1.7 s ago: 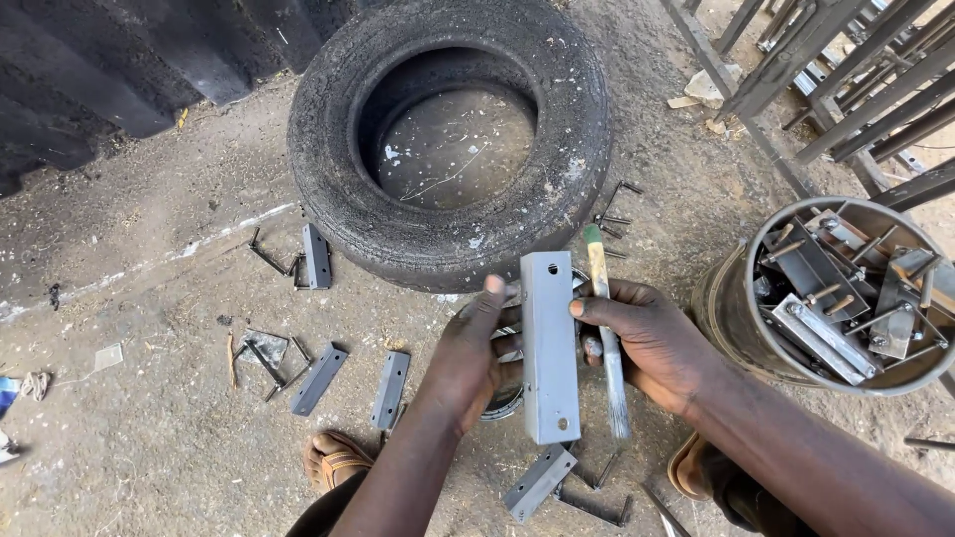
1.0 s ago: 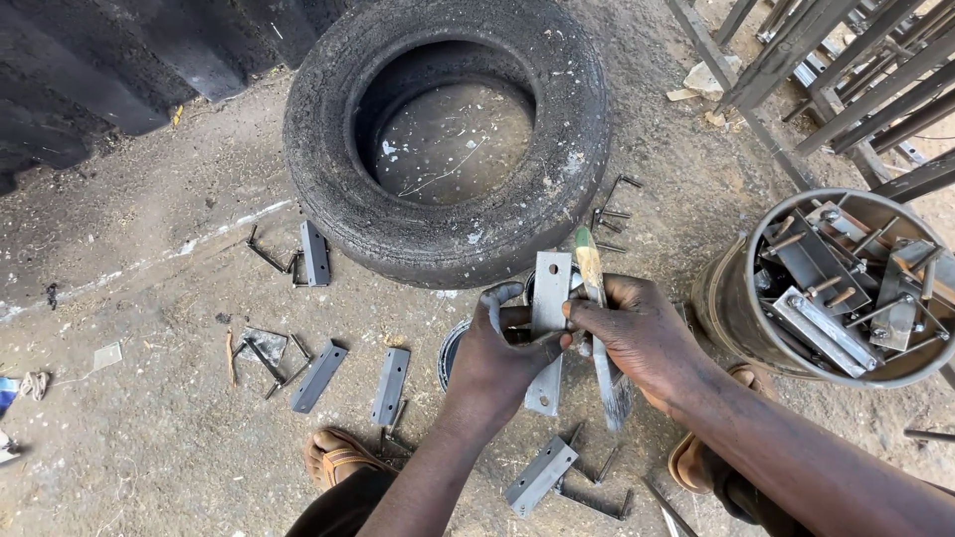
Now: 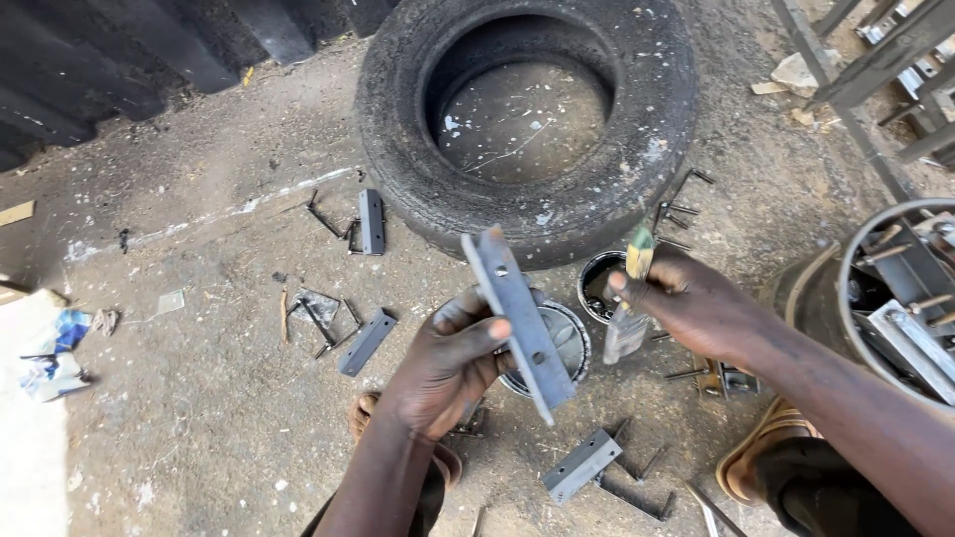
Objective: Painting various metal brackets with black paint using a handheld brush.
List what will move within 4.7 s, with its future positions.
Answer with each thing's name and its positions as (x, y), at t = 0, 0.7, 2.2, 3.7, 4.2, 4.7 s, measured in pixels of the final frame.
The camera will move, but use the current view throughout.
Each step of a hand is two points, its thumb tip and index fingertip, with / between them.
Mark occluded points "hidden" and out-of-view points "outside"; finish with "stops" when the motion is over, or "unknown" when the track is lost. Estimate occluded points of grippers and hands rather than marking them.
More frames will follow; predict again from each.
grey metal angle bracket: (518, 324) (294, 314) (603, 262) (562, 223) (526, 209) (522, 209)
paintbrush with green-tipped yellow handle: (634, 291) (540, 330) (745, 127) (642, 273) (643, 290) (653, 288)
left hand: (511, 327)/(517, 296) (255, 347)/(325, 270) (575, 261)/(583, 247) (547, 236)/(556, 209) (508, 218)/(514, 192) (504, 216)/(510, 194)
right hand: (608, 278)/(627, 307) (536, 341)/(547, 345) (742, 145)/(737, 122) (640, 283)/(631, 244) (635, 318)/(611, 277) (652, 311)/(626, 274)

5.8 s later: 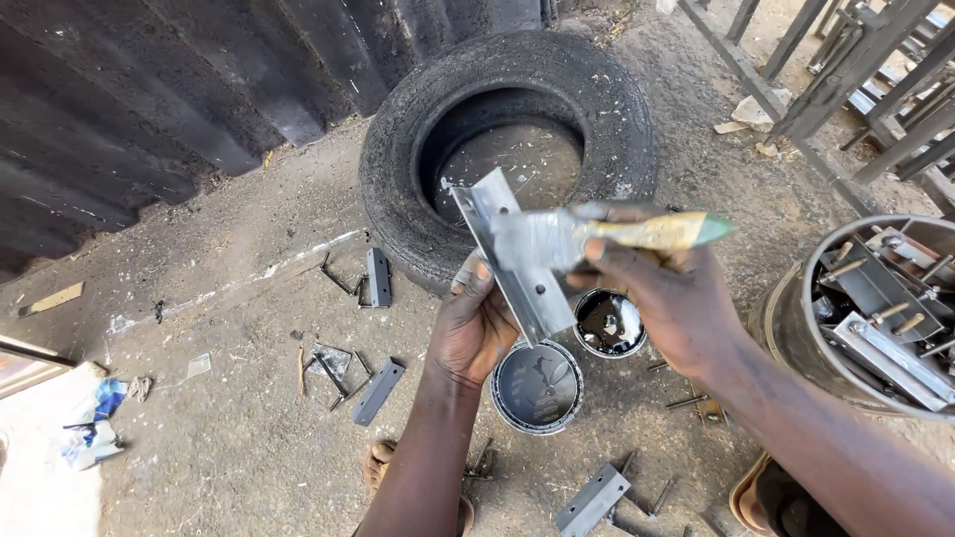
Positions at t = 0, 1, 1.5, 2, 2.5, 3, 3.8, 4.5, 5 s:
grey metal angle bracket: (510, 257) (473, 248) (481, 254) (564, 295) (588, 309) (576, 305) (557, 292) (470, 246) (477, 246)
paintbrush with green-tipped yellow handle: (600, 236) (594, 286) (605, 291) (631, 231) (655, 189) (662, 181) (617, 230) (582, 267) (584, 298)
left hand: (487, 264)/(495, 243) (456, 270)/(472, 231) (468, 275)/(479, 237) (533, 301)/(553, 268) (557, 314)/(573, 295) (547, 309)/(564, 288) (531, 295)/(541, 278) (451, 260)/(457, 238) (459, 261)/(466, 238)
right hand: (586, 257)/(574, 231) (593, 293)/(576, 269) (602, 298)/(585, 275) (625, 246)/(609, 214) (641, 203)/(635, 178) (640, 199)/(633, 177) (610, 232)/(598, 218) (573, 289)/(561, 267) (580, 303)/(566, 292)

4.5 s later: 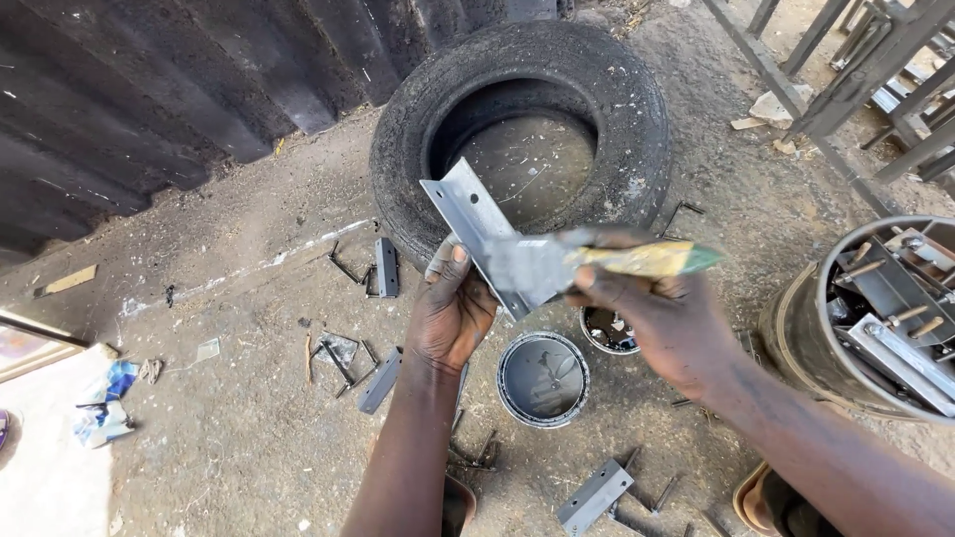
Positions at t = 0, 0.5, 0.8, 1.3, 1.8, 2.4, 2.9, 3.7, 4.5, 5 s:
grey metal angle bracket: (480, 239) (487, 239) (554, 271) (460, 230) (489, 234) (497, 235) (579, 283) (588, 289) (527, 248) (606, 304)
paintbrush with green-tipped yellow handle: (594, 261) (595, 293) (632, 214) (612, 279) (590, 285) (612, 250) (653, 205) (702, 174) (604, 276) (833, 183)
left hand: (461, 252)/(467, 230) (469, 253)/(476, 230) (529, 282)/(537, 258) (446, 251)/(452, 219) (472, 247)/(477, 225) (477, 246)/(480, 225) (564, 288)/(568, 261) (574, 302)/(570, 252) (512, 259)/(510, 227) (599, 307)/(586, 280)
right hand: (585, 284)/(573, 261) (591, 298)/(577, 286) (621, 232)/(606, 205) (600, 301)/(580, 272) (596, 310)/(575, 277) (610, 271)/(596, 241) (641, 218)/(637, 195) (692, 176)/(688, 174) (620, 292)/(597, 270) (794, 190)/(802, 168)

